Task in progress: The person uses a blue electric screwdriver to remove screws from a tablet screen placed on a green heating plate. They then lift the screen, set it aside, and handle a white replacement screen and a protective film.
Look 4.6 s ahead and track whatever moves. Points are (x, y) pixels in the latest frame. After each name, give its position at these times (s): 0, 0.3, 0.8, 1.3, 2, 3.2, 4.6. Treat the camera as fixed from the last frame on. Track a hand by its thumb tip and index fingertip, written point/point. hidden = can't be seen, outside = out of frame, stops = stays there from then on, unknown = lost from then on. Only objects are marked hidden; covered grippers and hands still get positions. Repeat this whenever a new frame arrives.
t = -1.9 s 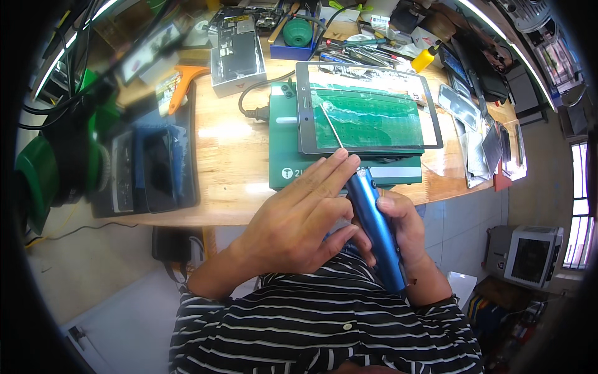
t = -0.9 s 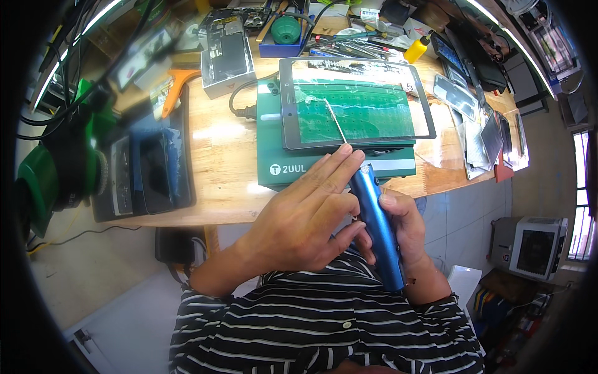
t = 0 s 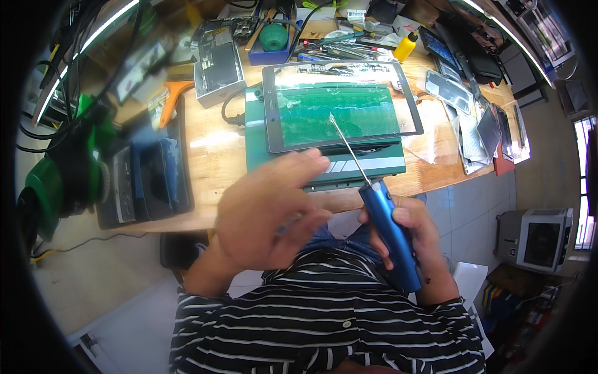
blue electric rotary tool: (390, 234) (402, 284) (390, 312) (364, 224) (315, 221) (322, 225) (441, 279)
left hand: (325, 213)/(314, 201) (344, 273)/(343, 248) (305, 324)/(294, 311) (265, 268)/(248, 210) (296, 229)/(274, 188) (310, 246)/(286, 189) (266, 266)/(246, 247)
right hand: (397, 207)/(361, 217) (397, 290)/(380, 276) (394, 319)/(376, 311) (374, 191)/(332, 214) (321, 184)/(287, 202) (332, 187)/(294, 205) (436, 293)/(403, 281)

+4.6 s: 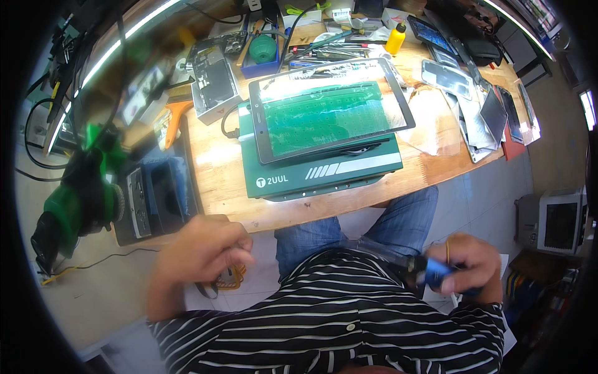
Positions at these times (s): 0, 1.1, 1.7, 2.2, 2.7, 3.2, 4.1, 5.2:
blue electric rotary tool: (443, 277) (374, 230) (379, 232) (381, 235) (381, 241) (388, 240) (399, 290) (382, 220)
translucent wad of adhesive: hidden (323, 214) (336, 199) (334, 203) (332, 208) (348, 197) hidden (260, 220)
left hand: (269, 269)/(250, 253) (353, 239)/(345, 193) (353, 216)/(349, 179) (352, 218)/(352, 183) (354, 240)/(341, 184) (369, 221)/(363, 174) (328, 295)/(307, 285) (266, 228)/(276, 196)
right hand: (435, 292)/(405, 279) (384, 194)/(341, 210) (390, 198)/(348, 213) (392, 203)/(352, 219) (390, 210)/(351, 225) (400, 211)/(358, 225) (392, 308)/(384, 297) (385, 183)/(348, 201)

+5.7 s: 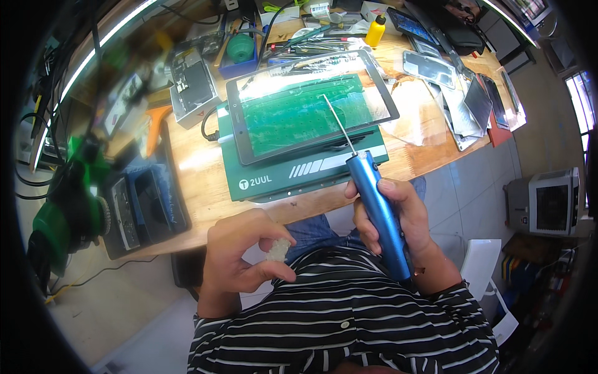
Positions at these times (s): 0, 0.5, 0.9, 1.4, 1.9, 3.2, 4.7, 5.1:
blue electric rotary tool: (378, 215) (384, 222) (383, 233) (391, 232) (396, 231) (408, 227) (416, 230) (442, 244)
translucent wad of adhesive: (278, 251) (295, 252) (323, 237) (357, 220) (361, 217) (382, 213) (393, 203) (367, 215)
left hand: (305, 285)/(284, 242) (323, 278)/(299, 240) (341, 251)/(332, 215) (368, 238)/(366, 207) (375, 235)/(371, 202) (390, 230)/(385, 188) (397, 215)/(388, 194) (373, 219)/(384, 197)
right hand: (385, 177)/(345, 195) (391, 187)/(352, 202) (390, 201)/(351, 216) (399, 201)/(360, 216) (405, 199)/(364, 215) (417, 196)/(378, 209) (424, 199)/(392, 219) (448, 232)/(419, 237)

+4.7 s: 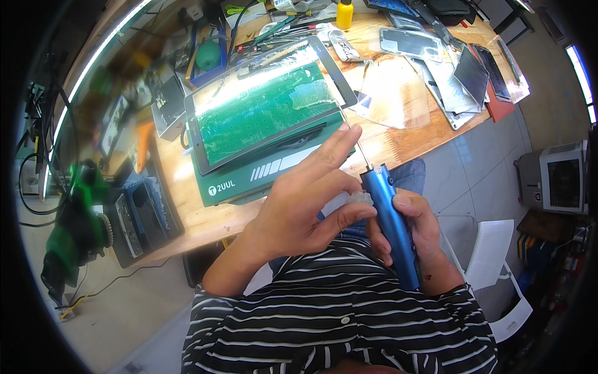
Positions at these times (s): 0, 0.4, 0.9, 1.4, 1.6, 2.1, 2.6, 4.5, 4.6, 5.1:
blue electric rotary tool: (392, 226) (424, 242) (401, 290) (402, 298) (404, 292) (402, 296) (368, 214) (365, 221) (367, 217) (371, 214)
translucent wad of adhesive: (360, 199) (315, 218) hidden hidden hidden hidden hidden hidden hidden (326, 192)
left hand: (367, 212)/(352, 190) (328, 221)/(327, 199) (330, 302)/(310, 287) (304, 313)/(291, 301) (298, 300)/(291, 290) (303, 302)/(289, 292) (311, 266)/(289, 233) (348, 218)/(347, 160) (349, 210)/(345, 146) (338, 209)/(330, 171)
right hand: (400, 192)/(367, 215) (428, 230)/(399, 233) (396, 310)/(384, 291) (399, 316)/(383, 295) (400, 311)/(389, 293) (402, 313)/(390, 294) (376, 174)/(331, 194) (371, 173)/(337, 205) (372, 172)/(329, 190) (383, 174)/(337, 190)

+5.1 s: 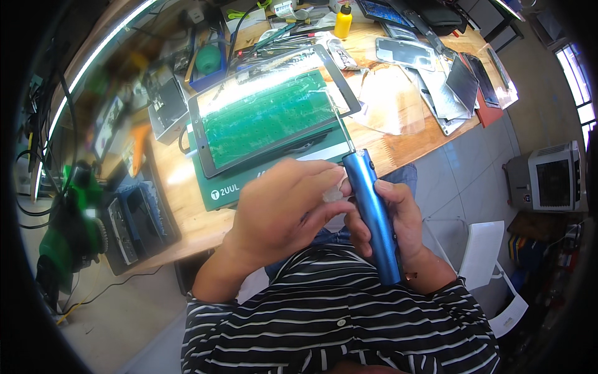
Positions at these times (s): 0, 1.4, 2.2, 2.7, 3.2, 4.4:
blue electric rotary tool: (373, 215) (391, 222) (393, 290) (451, 233) (377, 199) (394, 195)
translucent wad of adhesive: (332, 194) (321, 170) hidden hidden hidden (300, 263)
left hand: (342, 211)/(337, 174) (332, 178)/(331, 149) (328, 305)/(309, 295) (276, 281)/(263, 272) (307, 269)/(305, 240) (310, 287)/(306, 248)
right hand: (384, 177)/(339, 193) (401, 184)/(357, 204) (393, 306)/(377, 290) (451, 230)/(412, 226) (376, 161)/(340, 187) (400, 154)/(362, 177)

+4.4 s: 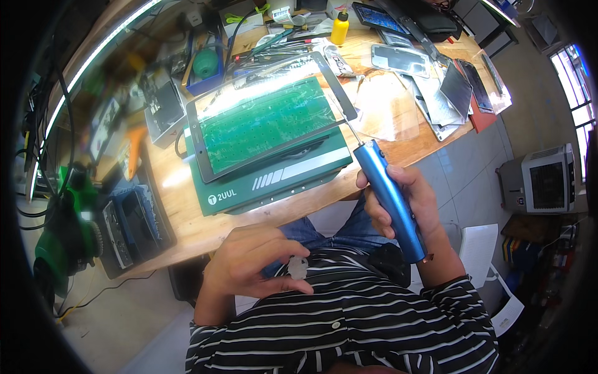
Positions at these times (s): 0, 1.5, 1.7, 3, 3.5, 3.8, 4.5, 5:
blue electric rotary tool: (390, 200) (386, 273) (385, 274) (428, 256) (423, 251) (424, 249) (426, 243) (424, 244)
dark disassembled phone frame: (164, 105) (164, 105) (164, 105) (164, 105) (164, 105) (164, 105) (164, 105) (155, 94)
left hand: (307, 291)/(303, 253) (315, 277)/(326, 263) (319, 284)/(311, 275) (144, 131)/(140, 129) (158, 134)/(156, 126) (149, 129)/(146, 130) (141, 86)/(146, 87) (133, 82)/(138, 81)
right hand: (395, 160)/(358, 182) (381, 292)/(372, 280) (374, 295)/(372, 281) (428, 273)/(411, 260) (423, 267)/(405, 255) (424, 264)/(406, 251) (425, 249)/(404, 241) (425, 249)/(404, 241)

